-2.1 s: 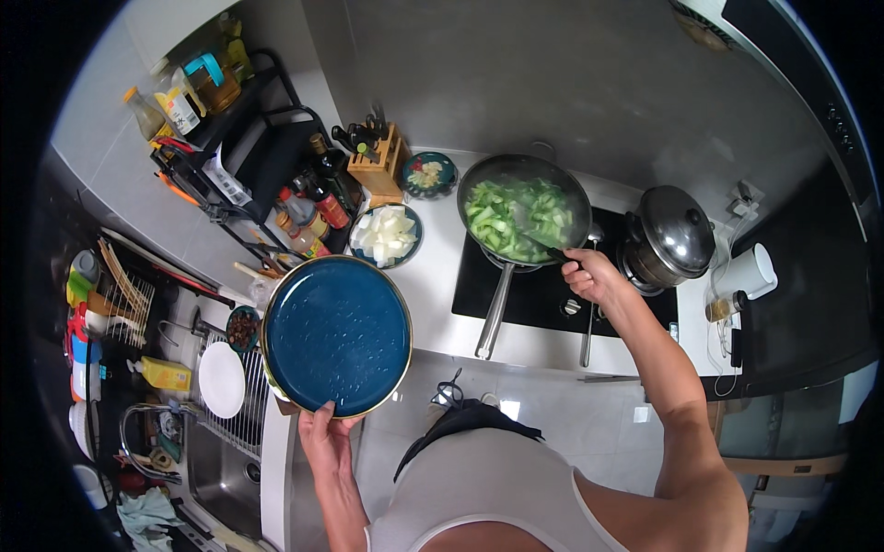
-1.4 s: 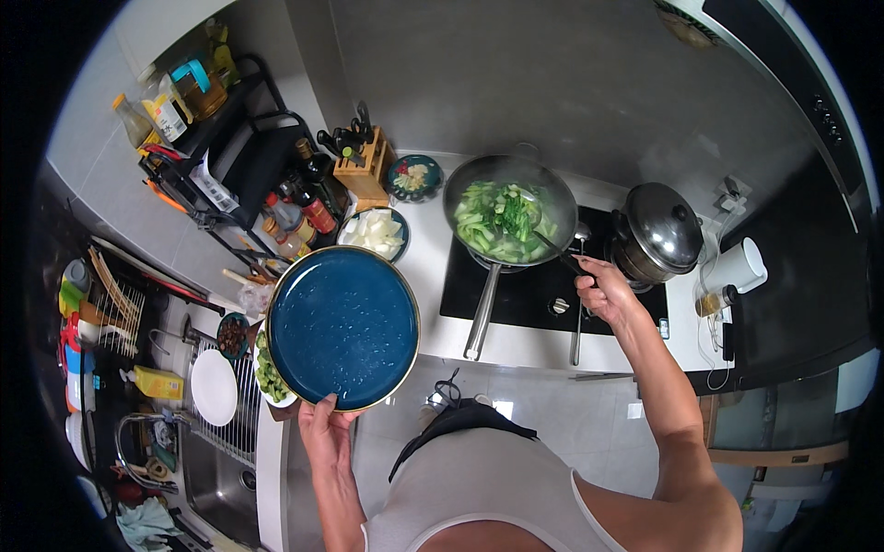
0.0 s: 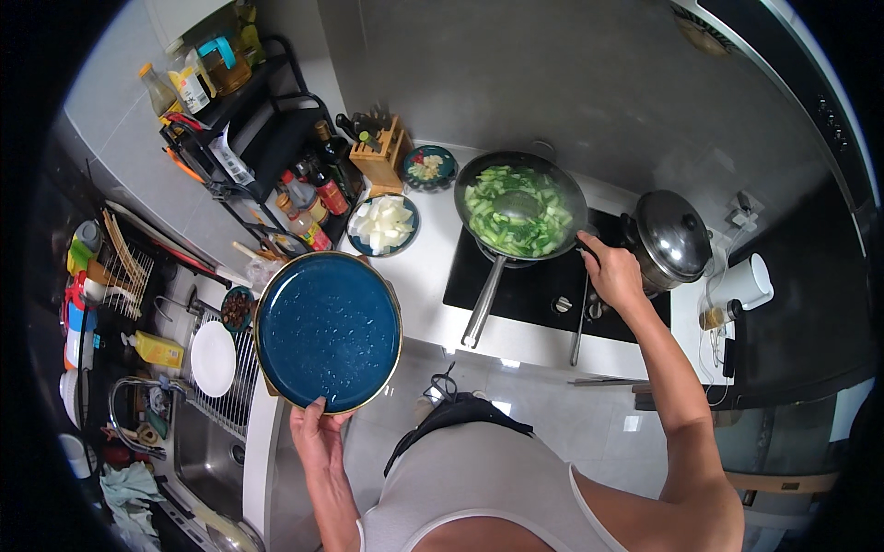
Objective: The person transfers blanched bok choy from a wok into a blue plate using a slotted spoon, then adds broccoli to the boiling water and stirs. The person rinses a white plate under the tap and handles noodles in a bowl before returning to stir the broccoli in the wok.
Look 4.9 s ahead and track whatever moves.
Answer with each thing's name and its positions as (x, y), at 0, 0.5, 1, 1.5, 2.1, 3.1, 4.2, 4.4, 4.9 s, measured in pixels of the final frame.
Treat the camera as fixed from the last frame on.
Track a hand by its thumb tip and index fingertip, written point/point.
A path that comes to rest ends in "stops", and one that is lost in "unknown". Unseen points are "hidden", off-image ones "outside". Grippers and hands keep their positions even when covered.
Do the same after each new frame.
blue plate with gold rim: (329, 333) (327, 333) (335, 322) (337, 317) (339, 314) (325, 314) (395, 254) (421, 245) (445, 232)
slotted spoon with black handle: (558, 225) (529, 211) (578, 218) (581, 224) (569, 208) (524, 242) (584, 197) (586, 201) (595, 185)
chopped bok choy: (517, 213) (519, 217) (520, 214) (513, 208) (516, 211) (509, 212) (524, 201) (529, 202) (541, 187)
left hand: (322, 400)/(316, 378) (321, 398)/(317, 379) (326, 391)/(323, 371) (326, 385)/(321, 364) (328, 380)/(321, 357) (313, 380)/(310, 358) (371, 314)/(372, 302) (399, 300)/(400, 287) (424, 280)/(427, 270)
right hand: (587, 256)/(583, 235) (567, 240)/(547, 219) (620, 250)/(608, 229) (625, 256)/(615, 235) (611, 240)/(603, 218) (544, 253)/(540, 250) (624, 221)/(611, 214) (623, 221)/(612, 216) (637, 207)/(624, 199)

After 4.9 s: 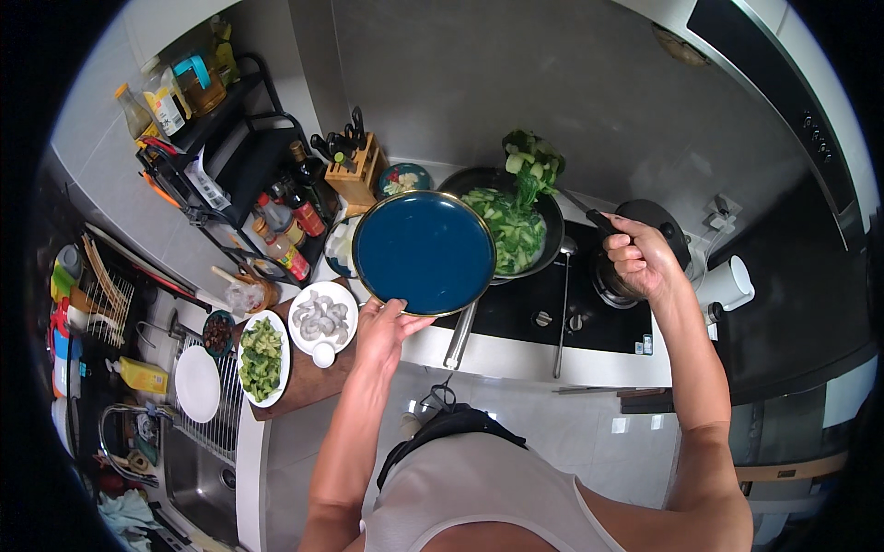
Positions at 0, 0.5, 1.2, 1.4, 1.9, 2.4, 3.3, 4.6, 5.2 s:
blue plate with gold rim: (424, 253) (425, 253) (444, 244) (459, 236) (467, 230) (461, 231) (374, 269) (363, 272) (404, 252)
slotted spoon with black handle: (573, 200) (568, 217) (576, 190) (563, 185) (521, 223) (543, 225) (510, 223) (508, 269) (569, 200)
chopped bok choy: (519, 204) (516, 213) (522, 188) (511, 159) (469, 218) (460, 229) (372, 265) (361, 268) (403, 249)
left hand: (405, 302)/(407, 292) (408, 297)/(414, 287) (427, 283)/(432, 275) (441, 271)/(447, 262) (447, 267)/(455, 259) (440, 273)/(447, 263) (359, 326)/(360, 312) (346, 329)/(346, 316) (381, 305)/(385, 294)
right hand: (617, 221)/(603, 213) (607, 230)/(597, 226) (632, 206)/(612, 197) (626, 210)/(605, 200) (567, 265)/(561, 247) (581, 271)/(571, 235) (552, 249)/(533, 229) (534, 278)/(527, 274) (619, 219)/(603, 212)

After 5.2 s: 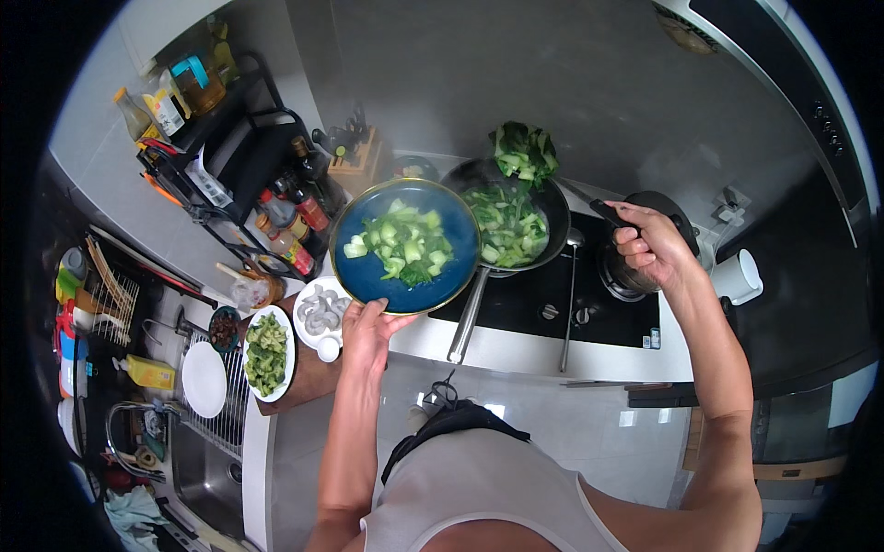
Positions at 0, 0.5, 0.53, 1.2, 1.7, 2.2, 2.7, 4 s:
blue plate with gold rim: (406, 246) (426, 248) (426, 248) (427, 246) (437, 243) (459, 235) (450, 229) (371, 258)
slotted spoon with black handle: (573, 192) (566, 224) (568, 215) (576, 205) (576, 202) (518, 222) (527, 224) (542, 250)
chopped bok choy: (405, 243) (425, 244) (425, 244) (425, 242) (437, 241) (453, 223) (446, 229) (367, 258)
left hand: (383, 300)/(387, 288) (406, 297)/(410, 288) (406, 296)/(411, 286) (409, 293)/(413, 284) (420, 287)/(424, 277) (439, 275)/(448, 265) (431, 272)/(438, 261) (355, 312)/(356, 298)
right hand: (624, 211)/(608, 204) (608, 237)/(595, 230) (613, 232)/(600, 224) (620, 225)/(606, 217) (627, 224)/(610, 213) (566, 268)/(561, 240) (582, 273)/(552, 234) (575, 259)/(562, 257)

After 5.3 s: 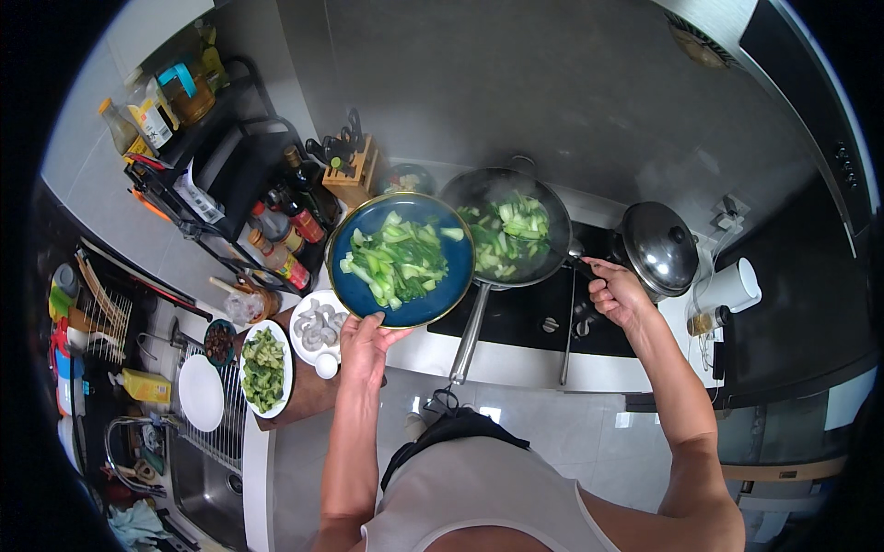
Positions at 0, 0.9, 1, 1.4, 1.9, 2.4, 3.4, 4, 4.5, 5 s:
blue plate with gold rim: (401, 259) (420, 261) (422, 262) (428, 263) (435, 263) (438, 263) (446, 254) (440, 251) (422, 256) (393, 275)
slotted spoon with black handle: (561, 251) (569, 248) (569, 250) (568, 242) (569, 245) (571, 242) (516, 244) (513, 261) (555, 217) (543, 221)
chopped bok choy: (396, 258) (416, 260) (418, 261) (425, 262) (432, 262) (435, 262) (441, 249) (439, 253) (421, 259) (392, 276)
left hand: (381, 314)/(381, 302) (400, 312)/(402, 303) (401, 312)/(404, 302) (409, 310)/(413, 300) (418, 309)/(421, 296) (418, 308)/(421, 295) (427, 297)/(433, 286) (423, 292)/(432, 280) (405, 301)/(411, 290) (372, 329)/(374, 316)
right hand: (598, 267)/(586, 258) (609, 267)/(596, 257) (609, 269)/(597, 258) (616, 270)/(603, 260) (618, 269)/(605, 259) (618, 265)/(604, 254) (566, 291)/(555, 261) (575, 320)/(561, 292) (595, 255)/(590, 232) (556, 242)/(554, 231)

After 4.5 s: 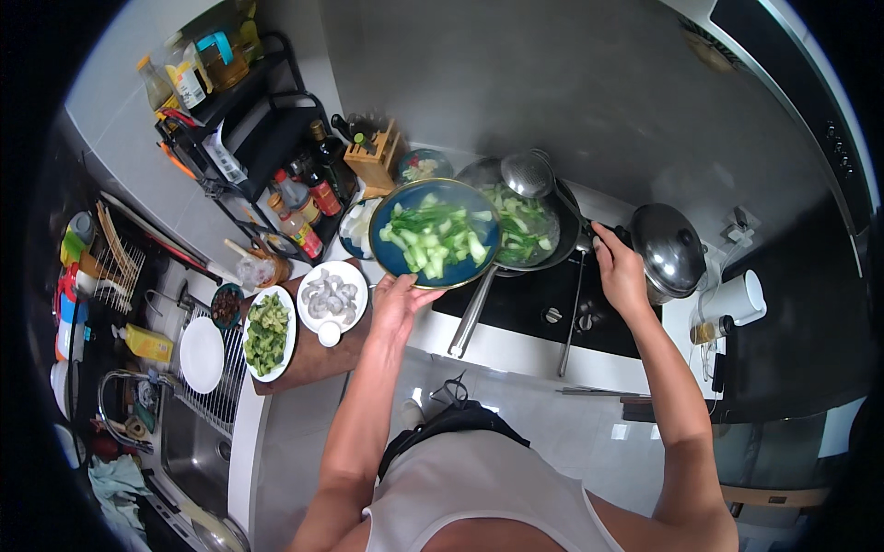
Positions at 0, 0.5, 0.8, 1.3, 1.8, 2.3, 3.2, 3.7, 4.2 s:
blue plate with gold rim: (435, 233) (405, 248) (386, 256) (391, 255) (397, 258) (395, 257) (428, 244) (441, 247) (442, 248)
slotted spoon with black handle: (566, 206) (556, 213) (522, 238) (553, 232) (578, 231) (539, 263) (571, 209) (595, 202) (588, 208)
chopped bok choy: (434, 236) (404, 249) (384, 259) (389, 256) (396, 259) (393, 259) (427, 247) (440, 249) (440, 250)
left hand: (414, 275)/(421, 265) (379, 299)/(383, 287) (366, 309)/(369, 296) (367, 307)/(371, 296) (372, 310)/(375, 296) (370, 310)/(373, 296) (401, 294)/(407, 280) (416, 293)/(420, 281) (417, 293)/(420, 283)
right hand: (603, 246)/(599, 223) (567, 235)/(566, 225) (550, 249)/(541, 243) (589, 248)/(577, 240) (609, 248)/(602, 239) (585, 269)/(571, 266) (620, 235)/(606, 227) (640, 233)/(626, 222) (634, 238)/(621, 227)

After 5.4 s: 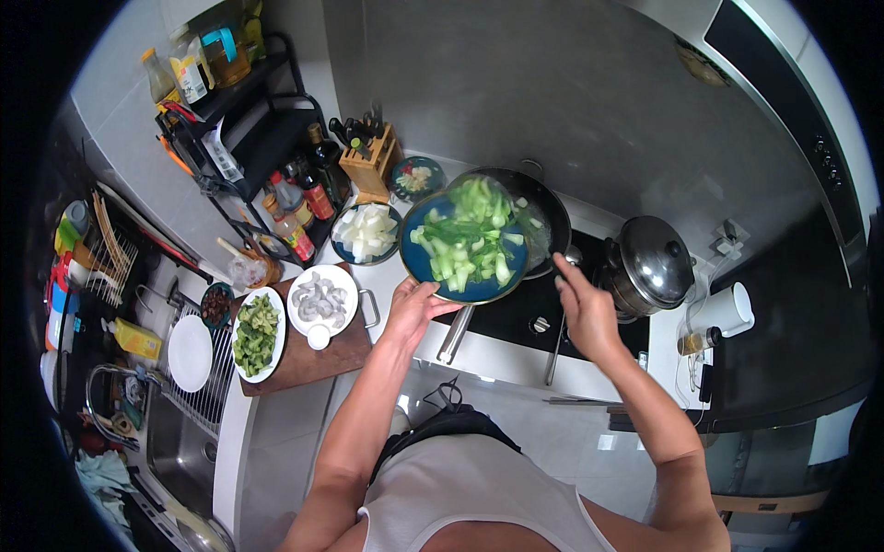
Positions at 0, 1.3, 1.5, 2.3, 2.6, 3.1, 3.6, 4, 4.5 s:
blue plate with gold rim: (463, 248) (400, 259) (388, 263) (381, 266) (379, 266) (377, 267) (374, 265) (381, 267) (383, 267)
slotted spoon with black handle: (528, 235) (557, 221) (540, 220) (553, 223) (570, 222) (534, 265) (521, 250) (573, 237) (526, 270)
chopped bok choy: (467, 235) (400, 254) (389, 257) (380, 260) (378, 261) (377, 262) (374, 259) (380, 261) (382, 262)
left hand: (437, 284)/(443, 275) (377, 308)/(378, 291) (365, 314)/(366, 298) (356, 318)/(359, 304) (356, 319)/(357, 303) (352, 319)/(355, 305) (349, 317)/(351, 302) (352, 318)/(356, 305) (354, 319)/(358, 306)
right hand: (563, 288)/(563, 257) (575, 245)/(576, 231) (558, 243)/(556, 235) (590, 245)/(579, 238) (597, 250)/(595, 238) (570, 283)/(559, 277) (565, 268)/(552, 263) (599, 254)/(594, 248) (569, 284)/(556, 278)

